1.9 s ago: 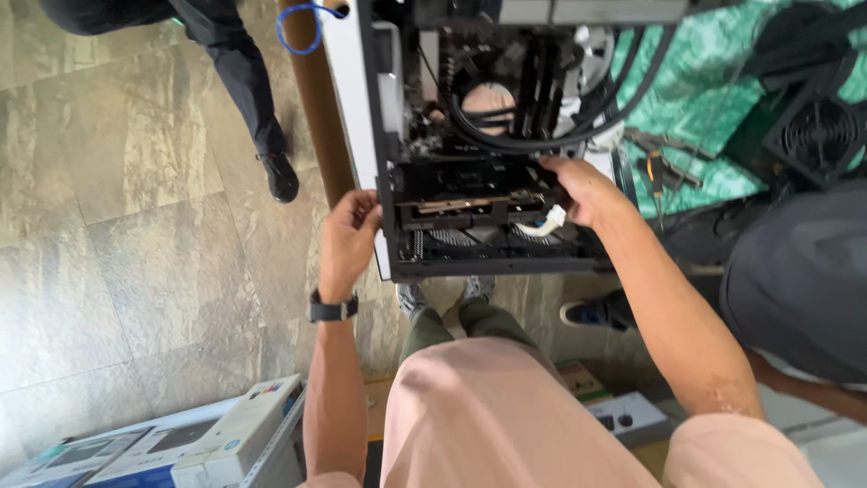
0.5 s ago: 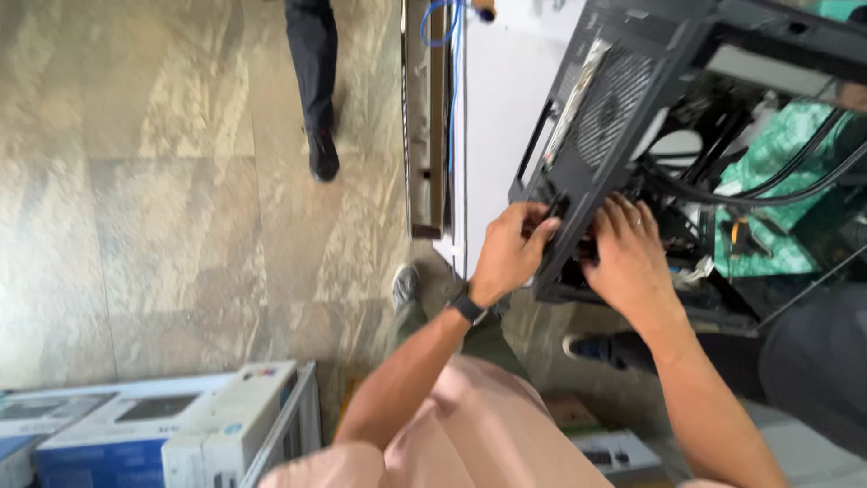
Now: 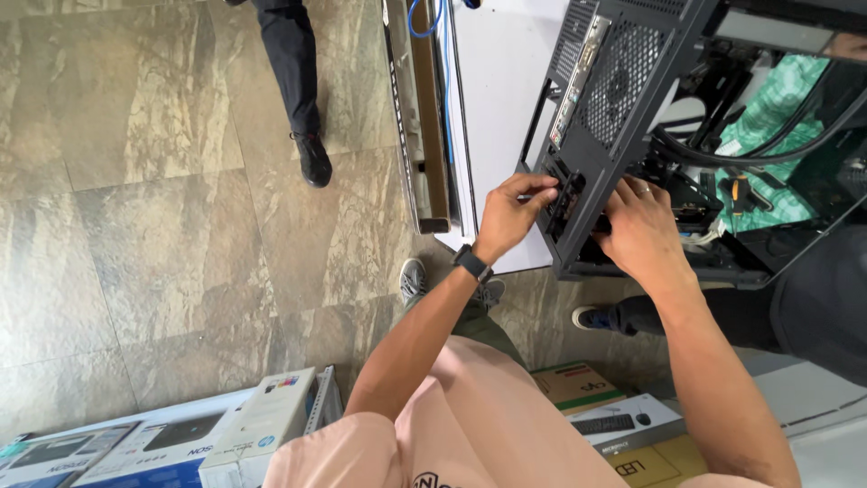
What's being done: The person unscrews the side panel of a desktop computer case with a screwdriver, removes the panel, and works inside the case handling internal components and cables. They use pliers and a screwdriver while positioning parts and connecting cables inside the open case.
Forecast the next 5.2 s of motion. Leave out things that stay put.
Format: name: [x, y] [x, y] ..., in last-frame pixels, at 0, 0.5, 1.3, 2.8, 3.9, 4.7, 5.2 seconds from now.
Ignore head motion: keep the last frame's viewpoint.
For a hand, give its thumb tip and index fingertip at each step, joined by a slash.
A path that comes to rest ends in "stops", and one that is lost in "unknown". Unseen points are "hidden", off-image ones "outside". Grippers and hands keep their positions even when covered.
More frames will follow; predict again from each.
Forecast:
left hand: [553, 193]/[554, 179] [536, 168]/[532, 151] [544, 163]/[544, 155] [557, 220]/[573, 194] [643, 223]/[662, 190] [664, 242]/[683, 195] [661, 239]/[680, 198]
right hand: [599, 233]/[600, 185] [598, 232]/[599, 188] [607, 229]/[611, 191] [602, 230]/[606, 183] [687, 240]/[695, 183] [671, 240]/[682, 194] [682, 242]/[694, 194]

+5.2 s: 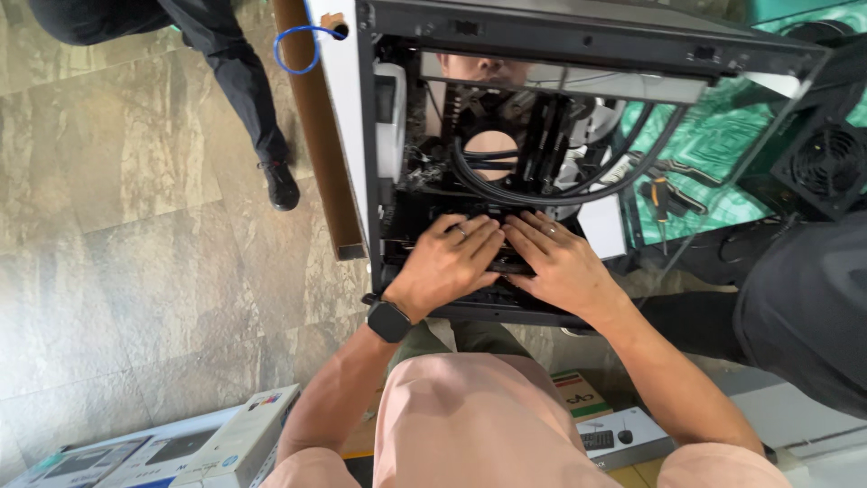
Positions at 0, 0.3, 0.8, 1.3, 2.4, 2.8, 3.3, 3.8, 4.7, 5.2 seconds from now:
orange and black screwdriver: [660, 202] [660, 202] [662, 193] [818, 171] hidden hidden hidden hidden [537, 249] [777, 188]
black graphics card: [485, 244] [472, 244] [475, 240] [468, 238] [469, 239] [472, 239] [465, 235] [464, 233] [461, 230] [465, 239]
right hand: [512, 277]/[507, 228] [638, 286]/[649, 274] [655, 201]/[681, 187] [791, 193]/[850, 159] [508, 231]/[516, 222] [510, 234]/[520, 226] [503, 240]/[504, 225] [499, 241]/[496, 227] [543, 272]/[563, 266] [767, 211]/[795, 222]

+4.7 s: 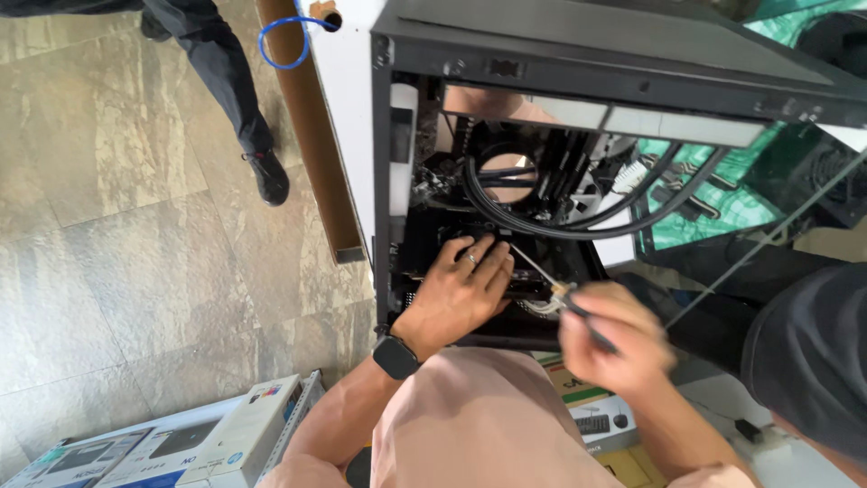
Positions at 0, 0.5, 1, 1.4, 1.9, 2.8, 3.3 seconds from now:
orange and black screwdriver: [565, 296] [813, 216] [667, 209] [660, 221] [628, 253] [624, 244] [624, 244]
black graphics card: [477, 260] [481, 269] [479, 267] [481, 270] [494, 275] [486, 281] [485, 277]
left hand: [501, 298]/[505, 258] [504, 310]/[509, 268] [505, 311]/[509, 270] [507, 309]/[511, 267] [516, 314]/[542, 278] [498, 319]/[501, 278] [489, 315]/[493, 274]
right hand: [569, 315]/[593, 313] [794, 233]/[823, 246] [663, 215]/[677, 196] [644, 215]/[673, 192] [600, 255]/[619, 235] [697, 342]/[719, 353] [523, 310]/[521, 261]

